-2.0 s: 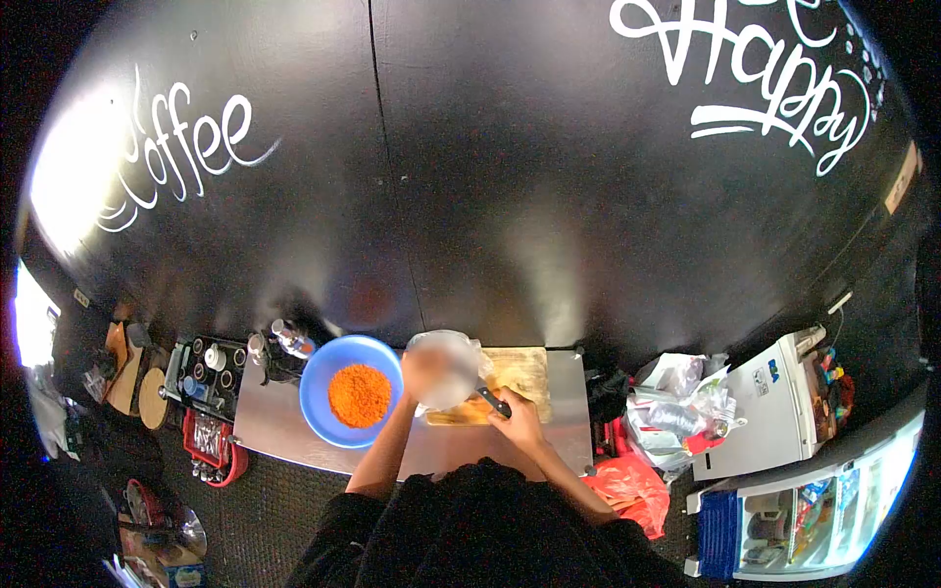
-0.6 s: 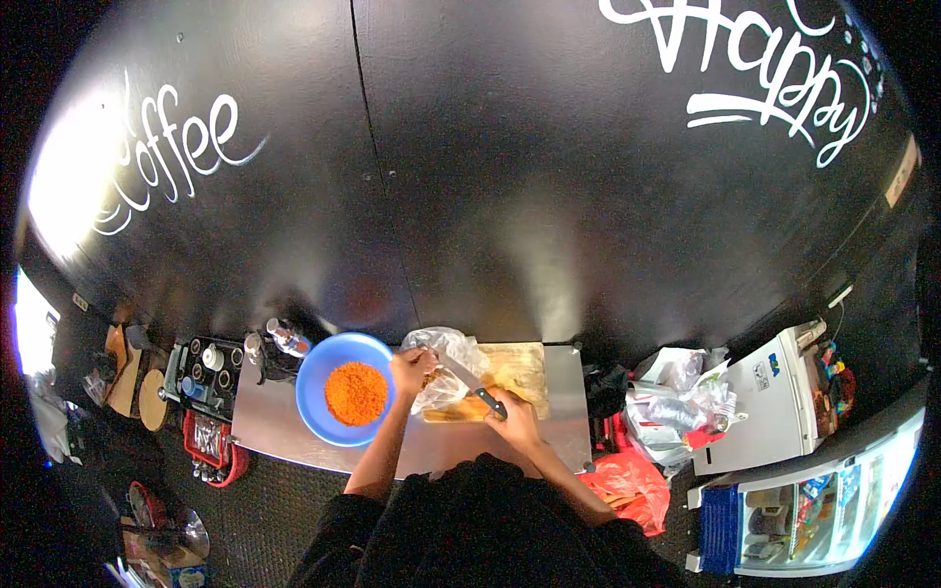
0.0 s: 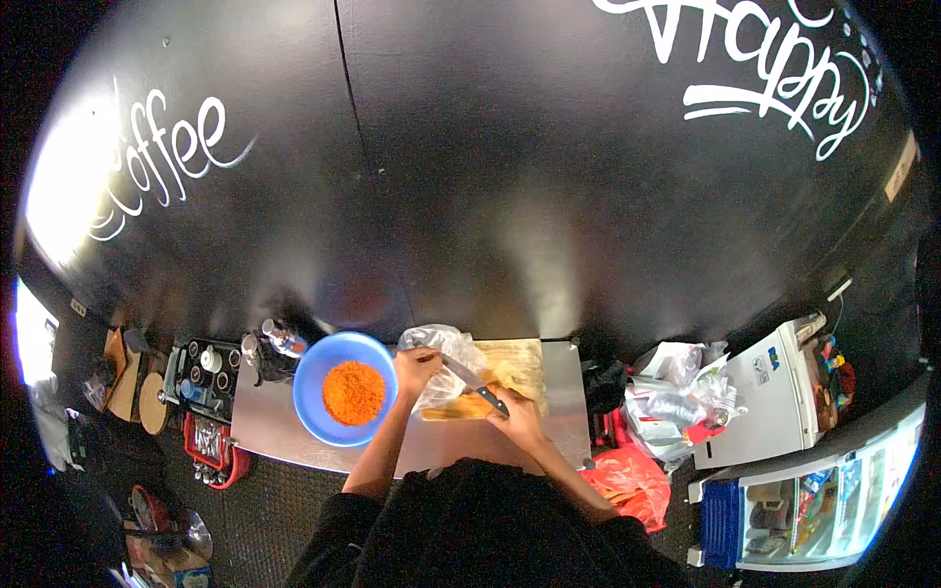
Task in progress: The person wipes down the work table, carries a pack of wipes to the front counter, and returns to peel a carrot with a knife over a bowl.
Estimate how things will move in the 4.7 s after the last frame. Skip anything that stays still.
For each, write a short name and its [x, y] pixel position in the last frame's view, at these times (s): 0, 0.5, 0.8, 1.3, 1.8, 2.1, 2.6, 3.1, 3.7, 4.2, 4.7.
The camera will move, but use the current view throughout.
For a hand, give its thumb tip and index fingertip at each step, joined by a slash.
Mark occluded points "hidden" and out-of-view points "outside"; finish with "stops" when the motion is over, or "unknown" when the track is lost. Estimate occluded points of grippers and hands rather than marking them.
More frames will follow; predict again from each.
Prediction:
black-handled kitchen knife: [475, 384] [470, 380] [495, 388] [532, 385] [519, 405] [515, 408] [514, 410] [510, 405] [507, 401] [501, 375] [448, 335]
carrot: [423, 357] [418, 353] [427, 357] [484, 388] [492, 402] [487, 402] [488, 402] [490, 403] [489, 405] [478, 408] [425, 372]
left hand: [438, 356]/[438, 354] [418, 354]/[420, 356] [440, 364]/[433, 368] [492, 397]/[492, 385] [494, 406]/[493, 397] [495, 405]/[491, 395] [495, 408]/[493, 398] [495, 411]/[496, 400] [493, 407]/[493, 398] [485, 407]/[479, 398] [413, 374]/[415, 367]
right hand: [491, 412]/[497, 395] [489, 408]/[498, 396] [507, 399]/[510, 398] [543, 413]/[540, 414] [527, 427]/[533, 422] [523, 428]/[531, 423] [524, 428]/[530, 422] [513, 422]/[522, 417] [516, 412]/[520, 400] [501, 400]/[510, 388] [444, 364]/[451, 356]

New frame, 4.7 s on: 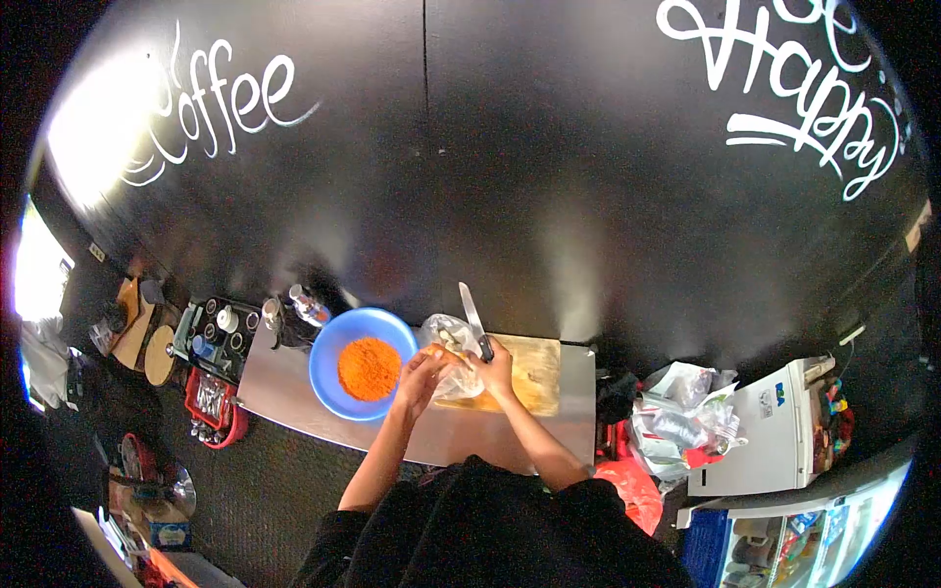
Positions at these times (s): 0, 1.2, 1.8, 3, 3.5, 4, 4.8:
black-handled kitchen knife: [475, 322] [536, 401] [531, 388] [451, 323] [423, 406] [424, 409] [417, 413]
carrot: [448, 354] [513, 389] [509, 393] [413, 373] [414, 369] [423, 377] [410, 377]
left hand: [437, 355]/[440, 349] [512, 395]/[506, 385] [511, 397]/[507, 390] [407, 381]/[416, 375] [408, 374]/[424, 359] [415, 383]/[442, 365] [399, 391]/[419, 372]
right hand: [468, 350]/[475, 343] [532, 416]/[543, 417] [533, 404]/[540, 400] [451, 352]/[454, 351] [441, 416]/[445, 387] [439, 431]/[439, 398] [432, 435]/[428, 404]

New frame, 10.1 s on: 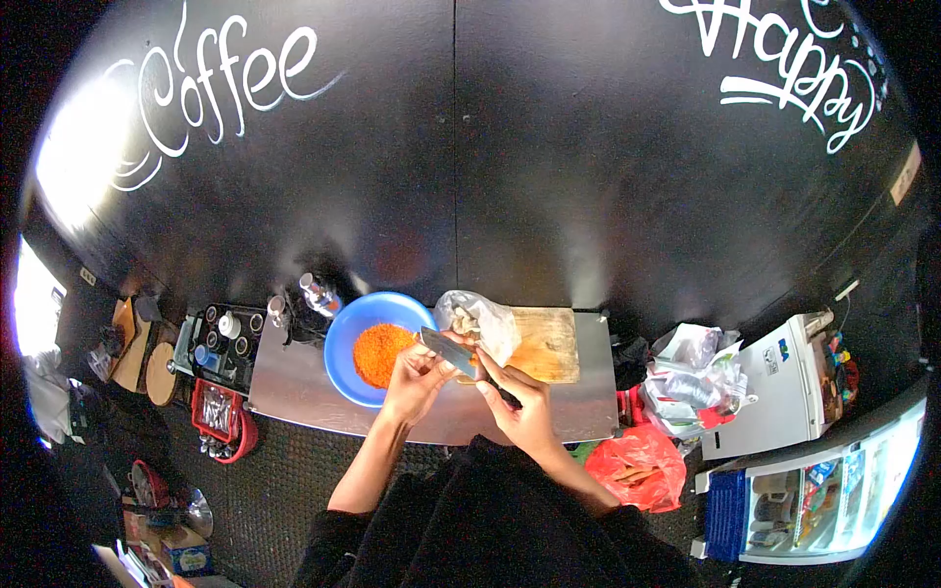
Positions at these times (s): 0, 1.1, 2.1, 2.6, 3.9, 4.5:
black-handled kitchen knife: [470, 365] [470, 368] [477, 324] [468, 316] [511, 318] [504, 304]
carrot: [454, 340] [444, 339] [435, 325] [420, 343] [484, 287] [478, 279]
left hand: [454, 363]/[457, 339] [456, 354]/[448, 328] [435, 339]/[438, 323] [414, 343]/[420, 335] [494, 312]/[490, 283] [492, 302]/[488, 276]
right hand: [482, 384]/[484, 349] [485, 387]/[481, 350] [490, 340]/[482, 319] [468, 332]/[477, 325] [534, 339]/[526, 298] [521, 324]/[519, 291]

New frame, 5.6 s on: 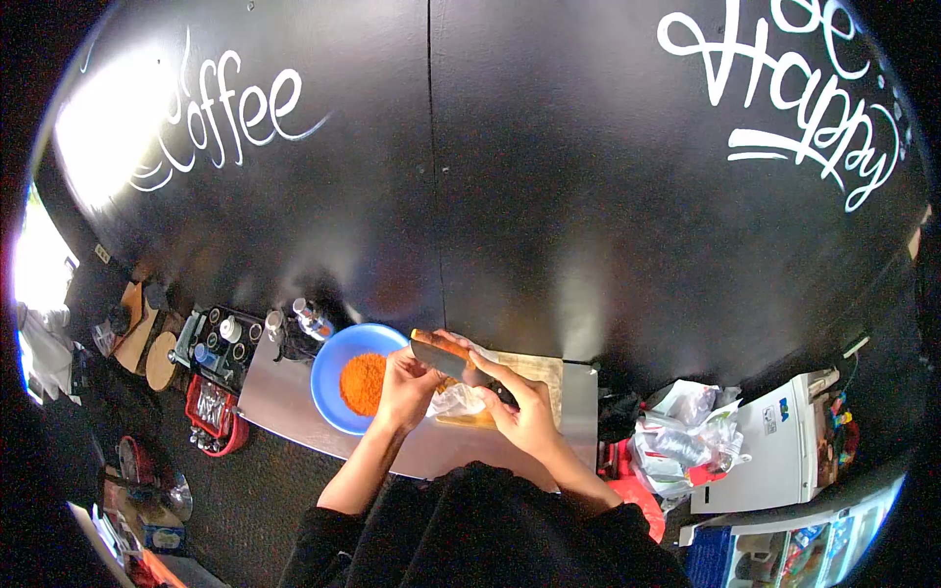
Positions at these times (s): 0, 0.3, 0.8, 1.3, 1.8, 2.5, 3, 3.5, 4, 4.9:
left hand: [460, 368]/[460, 349] [458, 363]/[461, 348] [458, 356]/[462, 342] [461, 360]/[466, 346] [449, 362]/[452, 347] [457, 367]/[460, 339] [447, 352]/[454, 322] [450, 346]/[455, 332] [440, 347]/[445, 324] [442, 346]/[445, 327]
right hand: [481, 390]/[478, 357] [480, 384]/[480, 349] [487, 383]/[484, 349] [482, 386]/[484, 352] [480, 391]/[477, 354] [480, 386]/[481, 361] [472, 381]/[476, 340] [473, 381]/[476, 343] [469, 382]/[473, 341] [464, 380]/[468, 346]

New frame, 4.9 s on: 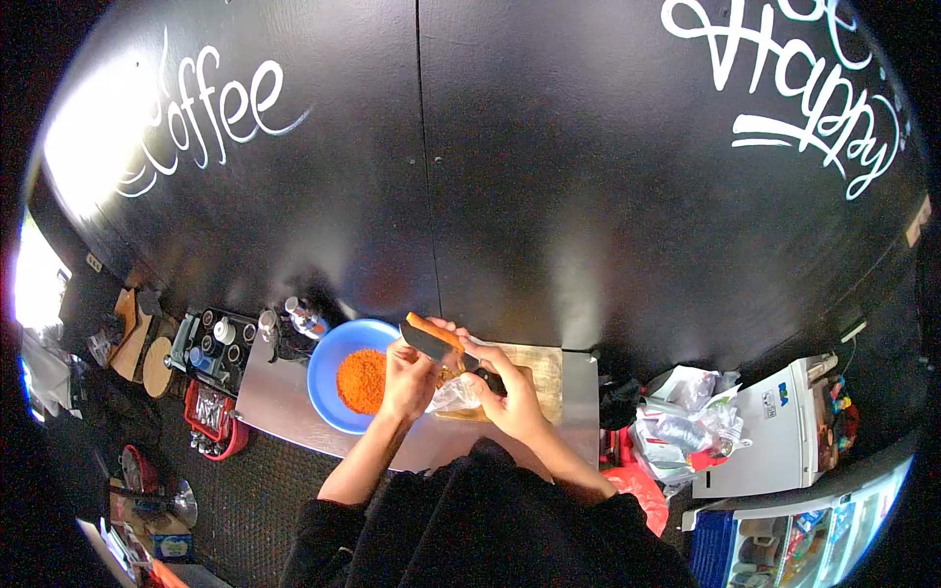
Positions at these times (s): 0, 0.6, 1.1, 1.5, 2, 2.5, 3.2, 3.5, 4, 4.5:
black-handled kitchen knife: [451, 356] [455, 353] [454, 355] [456, 350] [461, 352] [464, 356] [455, 351] [461, 345] stops
right hand: [465, 379]/[467, 344] [468, 374]/[469, 345] [466, 381]/[469, 342] [465, 373]/[469, 344] [482, 370]/[482, 336] [483, 374]/[482, 339] [475, 371]/[474, 339] stops

